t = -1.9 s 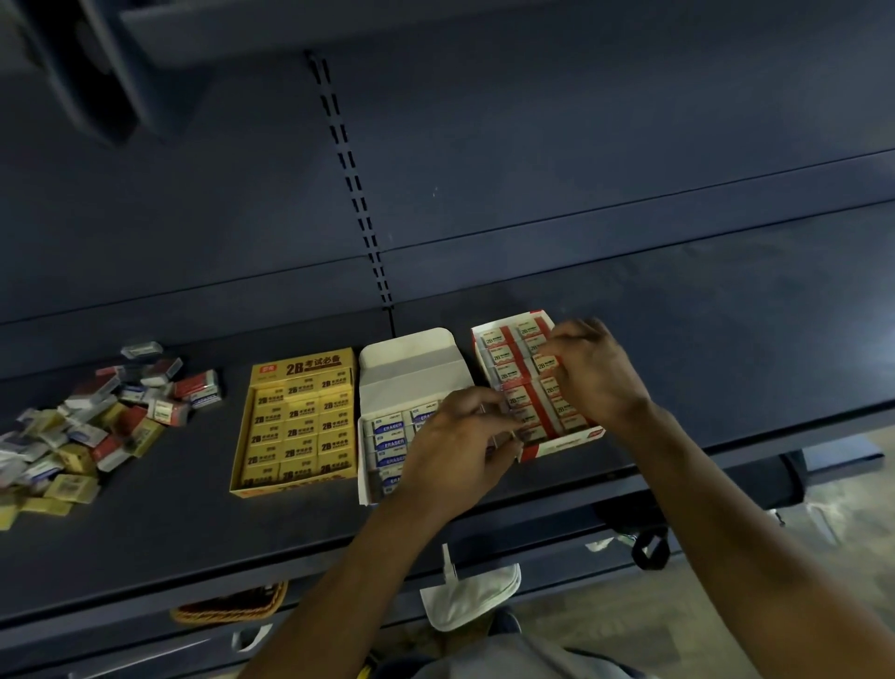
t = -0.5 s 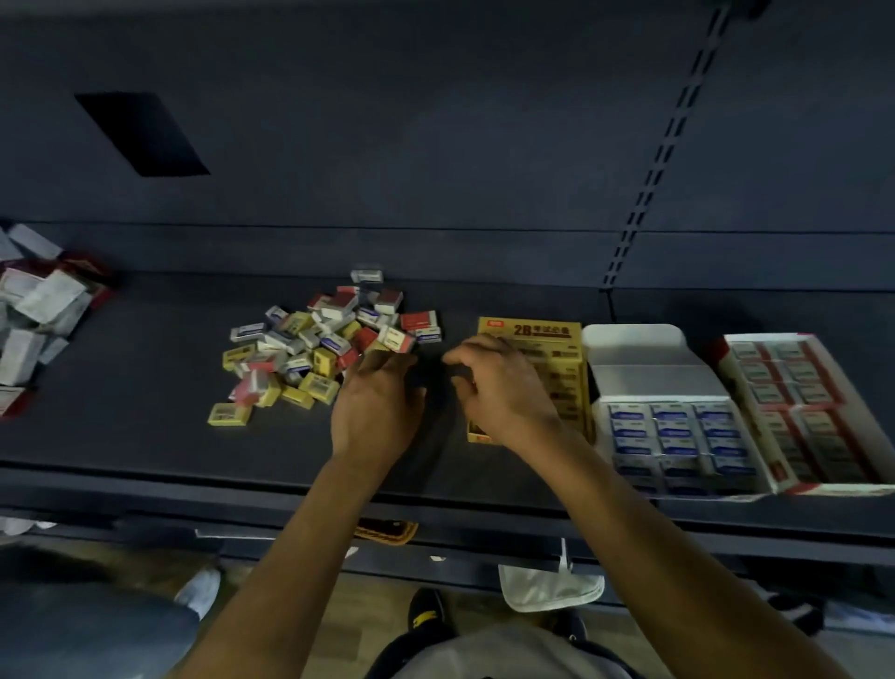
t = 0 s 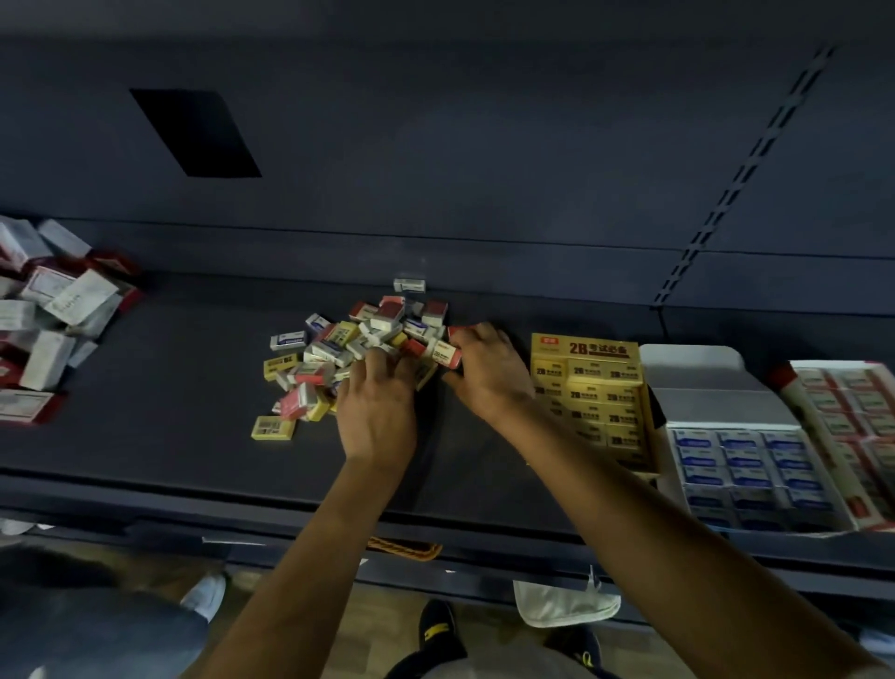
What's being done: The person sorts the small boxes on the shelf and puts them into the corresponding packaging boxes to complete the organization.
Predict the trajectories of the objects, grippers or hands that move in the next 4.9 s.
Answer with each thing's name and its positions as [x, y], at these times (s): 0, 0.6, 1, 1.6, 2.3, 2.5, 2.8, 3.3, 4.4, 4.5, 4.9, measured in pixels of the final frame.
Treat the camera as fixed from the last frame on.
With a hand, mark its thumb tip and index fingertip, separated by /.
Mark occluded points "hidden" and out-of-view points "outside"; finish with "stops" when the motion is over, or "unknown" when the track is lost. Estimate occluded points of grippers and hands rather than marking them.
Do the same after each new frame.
red and white eraser: [443, 353] [497, 357] [586, 372] [721, 411] outside outside outside outside outside stops
red and white eraser: [423, 372] [458, 367] [533, 382] [678, 411] outside outside outside outside outside stops
left hand: [390, 404]/[395, 380] [449, 377]/[453, 353] [525, 401]/[522, 364] [649, 428]/[664, 393] [837, 448]/[851, 423] [875, 456]/[867, 425] [864, 456]/[842, 415] [875, 459]/[849, 422] [605, 435]/[601, 407] [573, 427]/[560, 401] [441, 396]/[426, 359]
right hand: [448, 369]/[452, 335] [499, 366]/[495, 339] [588, 387]/[583, 351] [710, 423]/[699, 385] [890, 457]/[880, 420] outside outside outside [645, 441]/[635, 408] [607, 430]/[595, 397] [496, 363]/[487, 335]

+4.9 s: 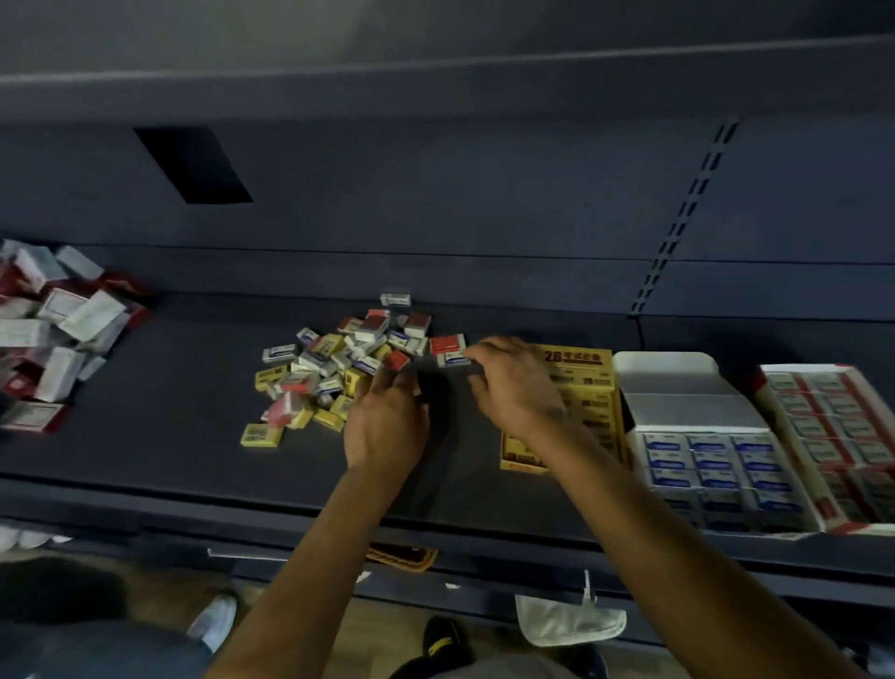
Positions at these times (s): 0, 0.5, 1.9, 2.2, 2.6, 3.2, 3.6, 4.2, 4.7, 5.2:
yellow 2B eraser: hidden hidden [596, 414] [637, 427] [643, 429] [623, 420] [577, 411] [563, 392] [555, 387] hidden
blue and white eraser: [453, 360] [453, 359] [671, 423] [687, 478] hidden hidden hidden hidden hidden hidden
left hand: [420, 403]/[407, 368] [421, 380]/[415, 373] [601, 424]/[606, 394] [642, 441]/[650, 418] [651, 448]/[660, 396] [617, 440]/[614, 407] [569, 428]/[577, 396] [519, 375]/[522, 359] [519, 389]/[514, 367] [356, 408]/[358, 377]
right hand: [470, 370]/[462, 344] [468, 361]/[453, 340] [674, 429]/[663, 416] [696, 491]/[684, 469] [681, 505]/[682, 495] [627, 439]/[623, 401] [579, 427]/[578, 394] [574, 405]/[573, 384] [541, 404]/[537, 386] [400, 414]/[393, 394]

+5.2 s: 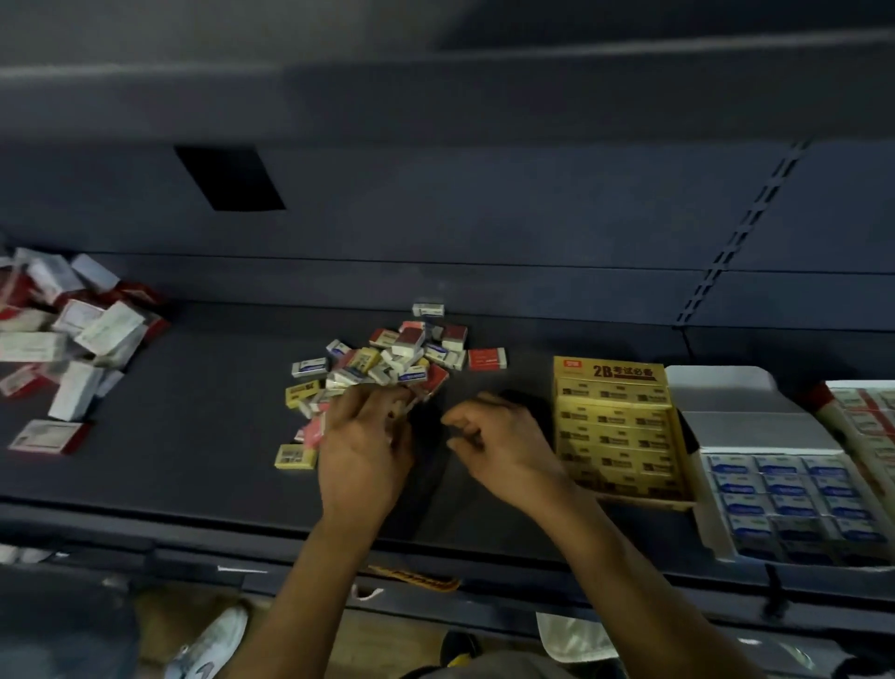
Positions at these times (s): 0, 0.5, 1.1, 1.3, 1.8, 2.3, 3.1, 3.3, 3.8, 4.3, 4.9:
yellow 2B eraser: [391, 429] [389, 427] [461, 412] [493, 416] [590, 415] [577, 408] stops
red and white eraser: [313, 431] [330, 424] [409, 422] [451, 423] [531, 416] [535, 417] [628, 422] [674, 430] [860, 454] outside outside
left hand: [399, 428]/[401, 395] [341, 441]/[323, 406] [415, 445]/[405, 409] [459, 446]/[453, 409] [544, 433]/[545, 393] [539, 433]/[537, 401] [620, 444]/[640, 410] [664, 450]/[679, 414] [778, 483]/[784, 431] [813, 517]/[808, 469] [817, 513]/[805, 482]
right hand: [447, 435]/[438, 413] [388, 438]/[388, 412] [473, 399]/[455, 394] [505, 408]/[489, 395] [589, 416]/[583, 387] [576, 417]/[569, 389] [631, 439]/[618, 394] [675, 447]/[663, 405] [848, 462]/[828, 437] outside outside

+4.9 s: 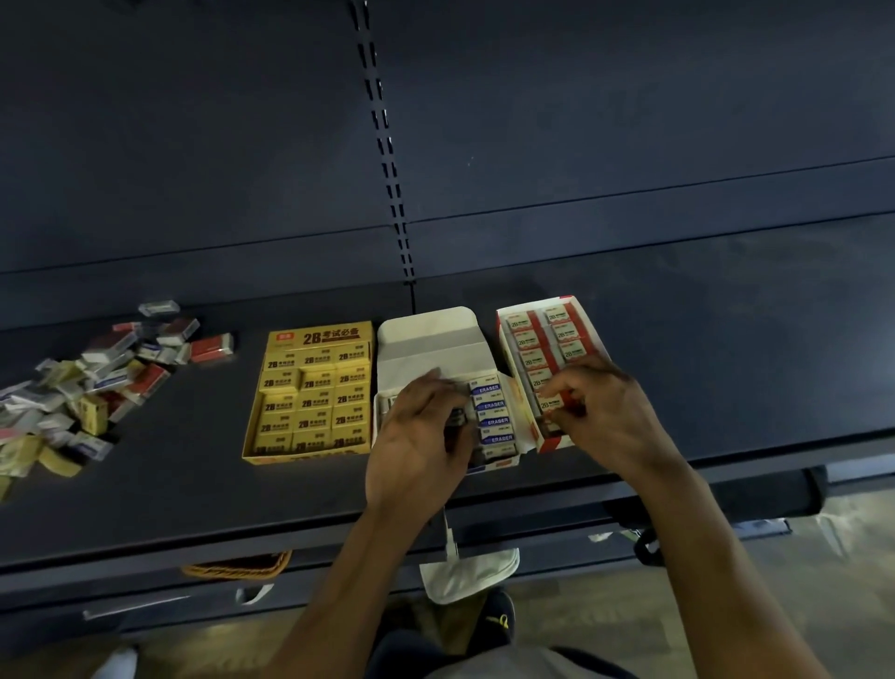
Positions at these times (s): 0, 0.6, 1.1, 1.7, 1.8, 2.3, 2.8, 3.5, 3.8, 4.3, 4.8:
blue and white eraser: [89, 445] [89, 445] [89, 445] [89, 445] [89, 445] [89, 445] [90, 447] [91, 449] [127, 449] [140, 446] [187, 421]
yellow 2B eraser: [59, 462] [59, 462] [59, 462] [59, 462] [59, 462] [59, 462] [58, 464] [58, 467] [76, 466] [105, 464] [159, 434]
left hand: [470, 428]/[462, 403] [474, 425]/[463, 411] [473, 422]/[462, 408] [453, 409]/[457, 396] [436, 408]/[440, 392] [281, 422]/[281, 396] [126, 456]/[105, 425] [43, 479]/[45, 465] [95, 478]/[80, 474] [97, 488]/[91, 465] [159, 458]/[154, 427]
right hand: [552, 414]/[544, 397] [549, 413]/[542, 403] [549, 413]/[539, 405] [533, 374]/[529, 378] [521, 365]/[515, 367] [328, 406]/[316, 391] [151, 435]/[147, 415] [86, 450]/[83, 429] [126, 453]/[116, 423] [134, 443]/[126, 424] [183, 417]/[174, 393]

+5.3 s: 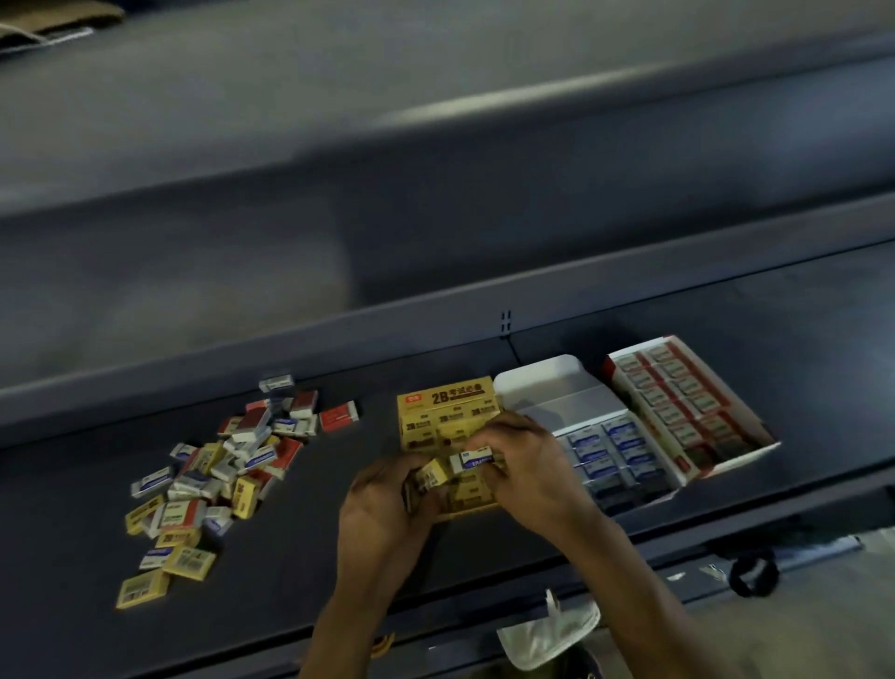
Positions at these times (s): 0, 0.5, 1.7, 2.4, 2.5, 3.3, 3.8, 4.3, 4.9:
blue and white eraser: [473, 459] [606, 461] hidden hidden hidden hidden hidden hidden hidden
yellow 2B eraser: [432, 475] [509, 463] [484, 461] [455, 432] [453, 432] hidden hidden hidden hidden
pile of assorted erasers: [217, 473] [217, 473] [217, 473] [217, 473] [217, 473] [223, 469] [244, 470] [263, 481] [291, 509]
left hand: [439, 489]/[431, 460] [520, 472]/[512, 440] [472, 484]/[478, 454] [408, 504]/[409, 471] [409, 503]/[412, 475] [146, 500]/[123, 505] [173, 452]/[188, 436] [219, 447]/[242, 428] [256, 452]/[273, 448]
right hand: [485, 459]/[466, 440] [613, 463]/[591, 449] [487, 469]/[474, 441] [453, 433]/[449, 421] [452, 431]/[446, 419] [272, 429]/[296, 376] [222, 415]/[275, 401] [272, 428]/[306, 416] [319, 461]/[333, 452]

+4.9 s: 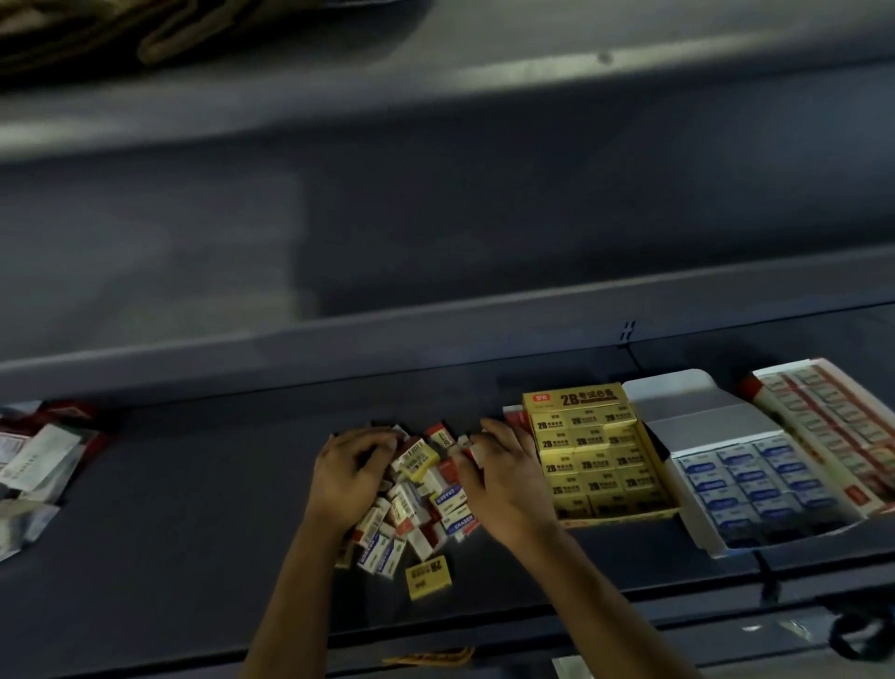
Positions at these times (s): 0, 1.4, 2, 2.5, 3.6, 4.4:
red and white eraser: hidden [430, 527] [533, 485] [672, 472] [704, 476] [706, 471]
blue and white eraser: hidden [464, 491] [573, 459] [708, 471] [751, 532] [738, 513]
left hand: [392, 434]/[405, 433] [427, 549]/[430, 520] [537, 510]/[530, 479] [685, 494]/[679, 464] [706, 496]/[702, 469] [699, 496]/[708, 466]
right hand: [457, 450]/[464, 444] [471, 501]/[453, 470] [570, 470]/[567, 442] [703, 474]/[668, 438] [752, 533]/[731, 525] [728, 507]/[726, 511]

